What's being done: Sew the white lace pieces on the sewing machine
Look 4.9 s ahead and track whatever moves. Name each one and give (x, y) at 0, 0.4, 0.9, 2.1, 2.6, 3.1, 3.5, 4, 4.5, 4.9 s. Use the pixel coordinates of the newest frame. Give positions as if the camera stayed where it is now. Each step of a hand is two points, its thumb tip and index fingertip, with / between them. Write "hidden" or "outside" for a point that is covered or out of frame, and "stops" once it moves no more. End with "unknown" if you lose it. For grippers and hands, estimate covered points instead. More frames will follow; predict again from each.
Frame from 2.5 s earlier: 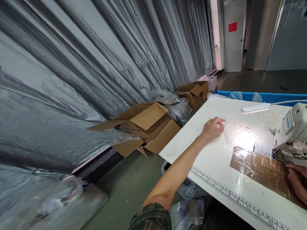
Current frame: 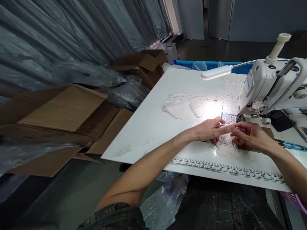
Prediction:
white lace piece: (230, 144) (228, 137) (225, 136) (223, 137) (224, 138) (227, 139) (228, 136) stops
left hand: (235, 131)/(225, 128) (225, 130)/(224, 120) (226, 131)/(222, 122) (224, 131)/(220, 121) (225, 124)/(223, 120) (232, 131)/(233, 125) (232, 128)/(233, 122) (232, 128)/(235, 123) (234, 128)/(233, 126) (233, 131)/(232, 128)
right hand: (229, 131)/(229, 130) (239, 133)/(232, 127) (240, 131)/(232, 123) (240, 140)/(230, 137) (239, 140)/(230, 137) (241, 138)/(232, 134) (242, 136)/(232, 131) stops

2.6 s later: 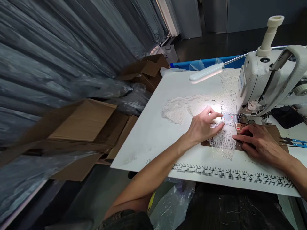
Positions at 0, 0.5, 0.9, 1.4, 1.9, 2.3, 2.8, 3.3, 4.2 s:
white lace piece: (224, 140) (228, 140) (229, 137) (229, 137) (230, 138) (231, 137) (233, 132) (228, 128) (231, 125)
left hand: (224, 125)/(222, 120) (233, 132)/(234, 125) (233, 129)/(234, 122) (233, 129)/(236, 123) (234, 129)/(234, 126) (234, 132)/(233, 128) (235, 126)/(233, 122) (229, 114)/(231, 111) (231, 137)/(229, 138)
right hand: (242, 141)/(232, 138) (244, 139)/(233, 135) (244, 137)/(234, 132) (244, 136)/(234, 132) (245, 136)/(235, 132) (244, 135)/(235, 130) (243, 131)/(235, 125) (245, 133)/(236, 126) (251, 128)/(247, 129)

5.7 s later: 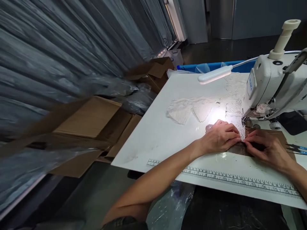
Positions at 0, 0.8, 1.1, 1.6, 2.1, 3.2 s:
right hand: (247, 142)/(244, 143) (247, 141)/(244, 145) (254, 134)/(249, 135) (251, 138)/(243, 130) (251, 138)/(242, 131) (249, 136)/(242, 129)

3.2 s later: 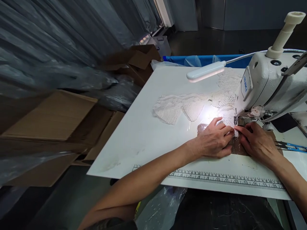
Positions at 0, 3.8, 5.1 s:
white lace piece: (226, 120) (227, 106) (227, 106)
white lace piece: (177, 109) (180, 108) (235, 153)
left hand: (232, 144)/(232, 136) (170, 111)/(177, 113) (192, 123)/(197, 119)
right hand: (241, 135)/(234, 128) (203, 127)/(200, 132) (250, 157)/(241, 152)

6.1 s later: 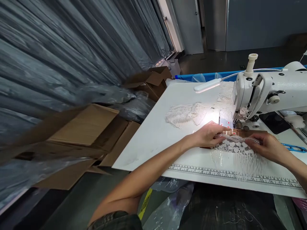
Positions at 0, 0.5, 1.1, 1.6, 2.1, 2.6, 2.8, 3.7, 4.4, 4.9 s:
white lace piece: (237, 150) (238, 144) (223, 146) (221, 142) (219, 143) (219, 143) (219, 143) (221, 146) (223, 146) (225, 140)
left hand: (225, 138)/(231, 132) (227, 153)/(229, 145) (220, 139)/(219, 127) (218, 137)/(215, 125) (216, 136)/(215, 126) (216, 136)/(215, 127) (215, 136)/(214, 127) (226, 146)/(225, 139) (228, 141)/(228, 135) (230, 135)/(231, 129)
right hand: (243, 139)/(245, 143) (245, 136)/(252, 135) (236, 141)/(231, 135) (236, 135)/(229, 129) (235, 136)/(228, 130) (236, 142)/(228, 140) (237, 144)/(227, 143) (235, 144)/(227, 143) (235, 144)/(227, 143) (240, 139)/(231, 135)

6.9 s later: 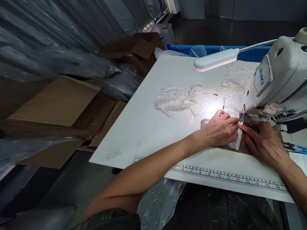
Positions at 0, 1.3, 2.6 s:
white lace piece: (234, 134) (235, 127) (234, 123)
left hand: (237, 131)/(236, 125) (236, 136)/(235, 132) (238, 133)/(237, 134)
right hand: (246, 134)/(240, 126) (256, 133)/(247, 124) (245, 144)/(236, 142)

